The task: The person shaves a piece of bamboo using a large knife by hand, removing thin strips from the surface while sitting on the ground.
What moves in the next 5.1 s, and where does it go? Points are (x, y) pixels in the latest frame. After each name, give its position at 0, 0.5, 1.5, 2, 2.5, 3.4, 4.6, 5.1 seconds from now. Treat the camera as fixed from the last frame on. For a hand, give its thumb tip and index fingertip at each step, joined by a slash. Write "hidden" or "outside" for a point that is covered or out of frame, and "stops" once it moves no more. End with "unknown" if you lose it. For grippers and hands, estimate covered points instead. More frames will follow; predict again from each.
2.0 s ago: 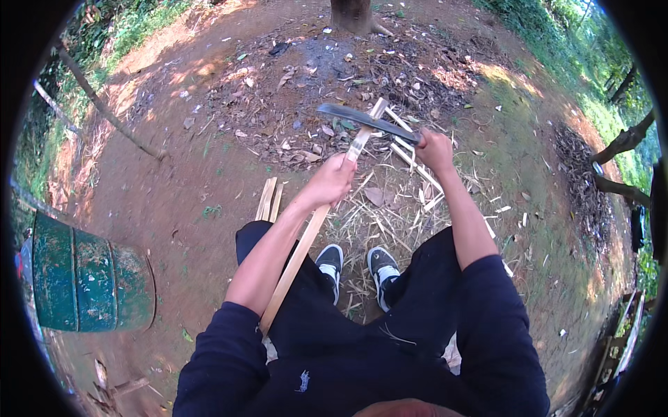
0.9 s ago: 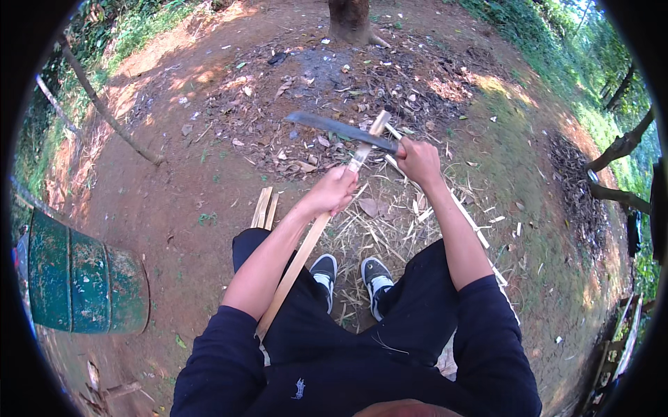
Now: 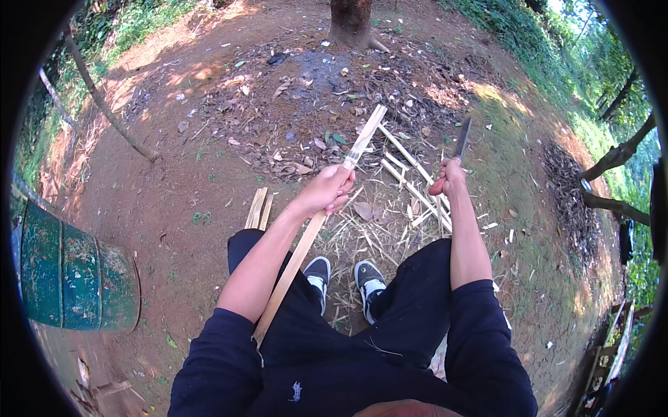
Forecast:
large knife with reddish handle: (459, 152) (351, 140) (431, 112) (335, 146) (337, 149) (378, 114) (398, 109) (406, 101)
long bamboo strip with a dark end: (313, 226) (320, 227) (313, 233) (315, 228) (314, 232) (309, 230) (320, 73) (329, 106)
left hand: (349, 166)/(351, 182) (355, 170)/(356, 189) (346, 175)/(348, 190) (349, 173)/(359, 182) (356, 188)/(357, 185) (344, 174)/(350, 185) (309, 99)/(303, 107) (261, 99)/(274, 104)
right hand: (446, 159)/(442, 161) (404, 161)/(409, 159) (433, 155)/(437, 161) (387, 169)/(394, 169) (387, 167)/(392, 169) (409, 150)/(415, 152) (415, 153)/(418, 157) (404, 142)/(410, 157)

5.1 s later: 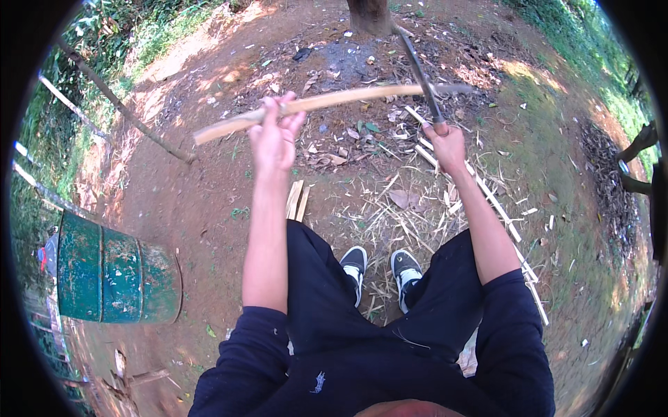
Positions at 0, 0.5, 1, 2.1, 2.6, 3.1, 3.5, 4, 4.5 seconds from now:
large knife with reddish handle: (423, 83) (479, 108) (489, 97) (358, 140) (347, 155) (340, 157) (384, 95) (345, 143) (345, 132)
long bamboo strip with a dark end: (339, 97) (428, 137) (451, 135) (388, 93) (386, 92) (384, 94) (393, 99) stops
left hand: (272, 99)/(286, 101) (396, 184)/(403, 144) (399, 193)/(406, 208) (377, 162)/(380, 172) (380, 165)/(383, 176) (378, 165)/(381, 174) (382, 172)/(386, 179) (382, 166)/(387, 172) (377, 163)/(379, 174)
right hand: (426, 125)/(434, 140) (447, 117)/(454, 127) (460, 116)/(467, 123) (410, 148)/(416, 149) (406, 158)/(410, 157) (397, 158)/(402, 160) (422, 136)/(424, 139) (400, 156)/(406, 156) (401, 148)/(406, 149)

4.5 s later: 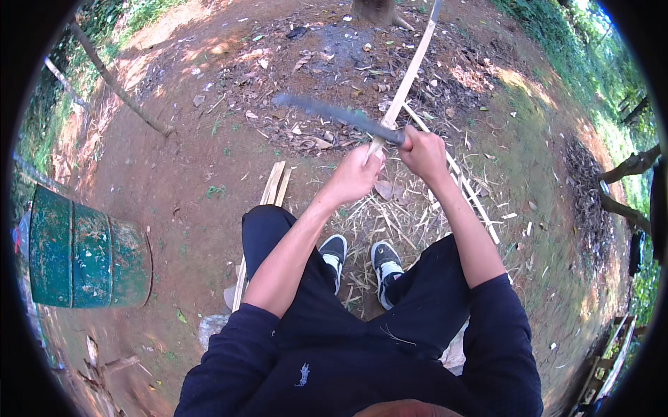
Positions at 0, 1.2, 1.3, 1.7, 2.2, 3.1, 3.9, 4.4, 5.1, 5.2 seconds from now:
large knife with reddish handle: (348, 117) (362, 102) (352, 115) (364, 99) (371, 94) (352, 121) (353, 110) (344, 118) (349, 122) (344, 133)
long bamboo strip with a dark end: (403, 90) (393, 85) (394, 88) (391, 81) (395, 80) (394, 79) (391, 77) (383, 78) (399, 80) (399, 84)
left hand: (381, 154)/(381, 166) (377, 154)/(380, 162) (378, 153)/(381, 162) (376, 142)/(380, 152) (377, 149)/(380, 157) (374, 145)/(371, 158) (373, 138)/(372, 150) (369, 141)/(366, 154) (377, 148)/(377, 159) (378, 151)/(377, 163)
right hand: (404, 141)/(409, 143) (411, 138)/(415, 141) (406, 147)/(411, 148) (413, 136)/(417, 140) (417, 136)/(422, 140) (413, 136)/(417, 140) (412, 136)/(415, 138) (407, 142)/(410, 146) (411, 148)/(417, 144) (410, 151)/(415, 148)

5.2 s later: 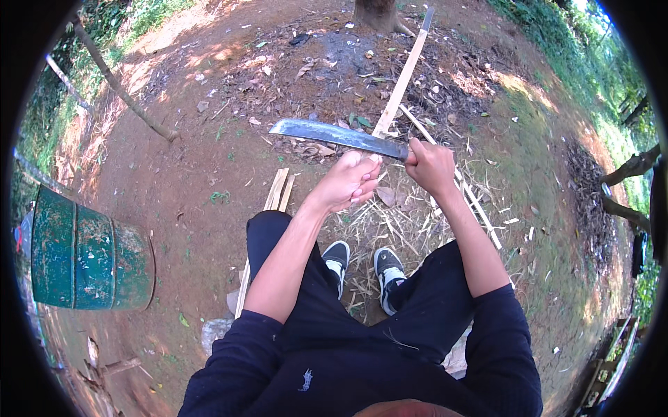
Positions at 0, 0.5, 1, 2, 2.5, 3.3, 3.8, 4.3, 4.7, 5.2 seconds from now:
large knife with reddish handle: (347, 138) (366, 132) (458, 78) (348, 142) (350, 145) (403, 100) (453, 93) (521, 118) (495, 101) (525, 110)
long bamboo strip with a dark end: (400, 89) (398, 97) (405, 98) (388, 90) (410, 103) (396, 101) (417, 108) (456, 152) (434, 138) (433, 123)
left hand: (380, 155)/(379, 167) (388, 154)/(390, 160) (378, 160)/(383, 168) (382, 164)/(377, 175) (392, 176)/(392, 185) (384, 176)/(383, 182) (389, 187)/(387, 194) (370, 217)/(372, 220) (423, 154)/(407, 150) (392, 163)/(379, 182)
right hand: (412, 155)/(417, 152) (419, 137)/(421, 136) (448, 122)/(451, 129) (410, 159)/(416, 160) (410, 165)/(416, 161) (437, 141)/(440, 146) (446, 129)/(447, 140) (488, 122)/(481, 123) (456, 120)/(445, 116) (502, 116)/(480, 105)

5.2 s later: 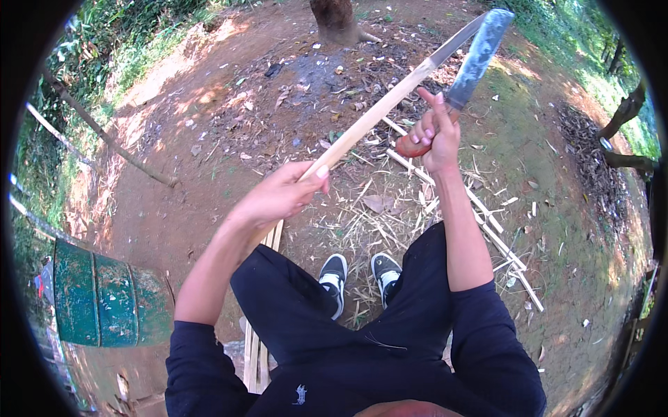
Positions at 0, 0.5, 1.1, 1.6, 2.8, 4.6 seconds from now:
large knife with reddish handle: (464, 83) (424, 100) (400, 115) (381, 116) (306, 168) (450, 99)
long bamboo strip with a dark end: (360, 127) (325, 214) (322, 235) (328, 235) (317, 212) (319, 210)
left hand: (328, 174)/(324, 193) (298, 279)/(295, 291) (302, 298)/(304, 310) (303, 304)/(307, 316) (328, 180)/(335, 191) (332, 188)/(335, 194)
right hand: (440, 97)/(419, 93) (400, 111)/(390, 120) (376, 132)/(380, 140) (359, 145)/(373, 149) (366, 170)/(370, 168) (442, 126)/(448, 132)

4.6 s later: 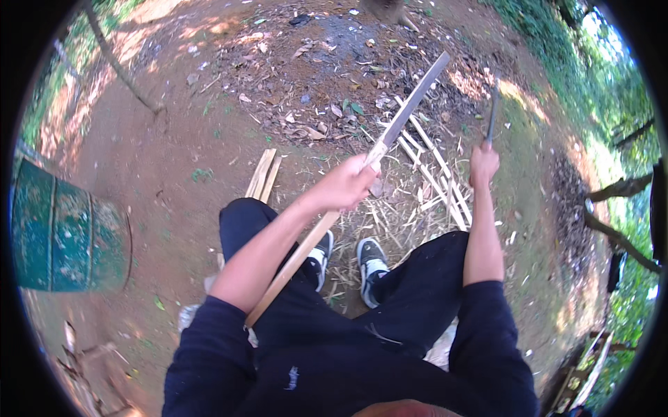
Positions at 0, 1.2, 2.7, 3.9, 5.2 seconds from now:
large knife with reddish handle: (492, 120) hidden (485, 114) (483, 110) (327, 144)
long bamboo strip with a dark end: (350, 186) (333, 186) (342, 182) (352, 185) (337, 188)
left hand: (373, 167)/(372, 173) (364, 153)/(365, 164) (366, 152)/(370, 164) (375, 163)/(378, 175) (359, 165)/(357, 171)
right hand: (475, 141)/(477, 148) (430, 145)/(433, 145) (471, 149)/(471, 154) (467, 145)/(467, 152) (391, 158)/(395, 161)

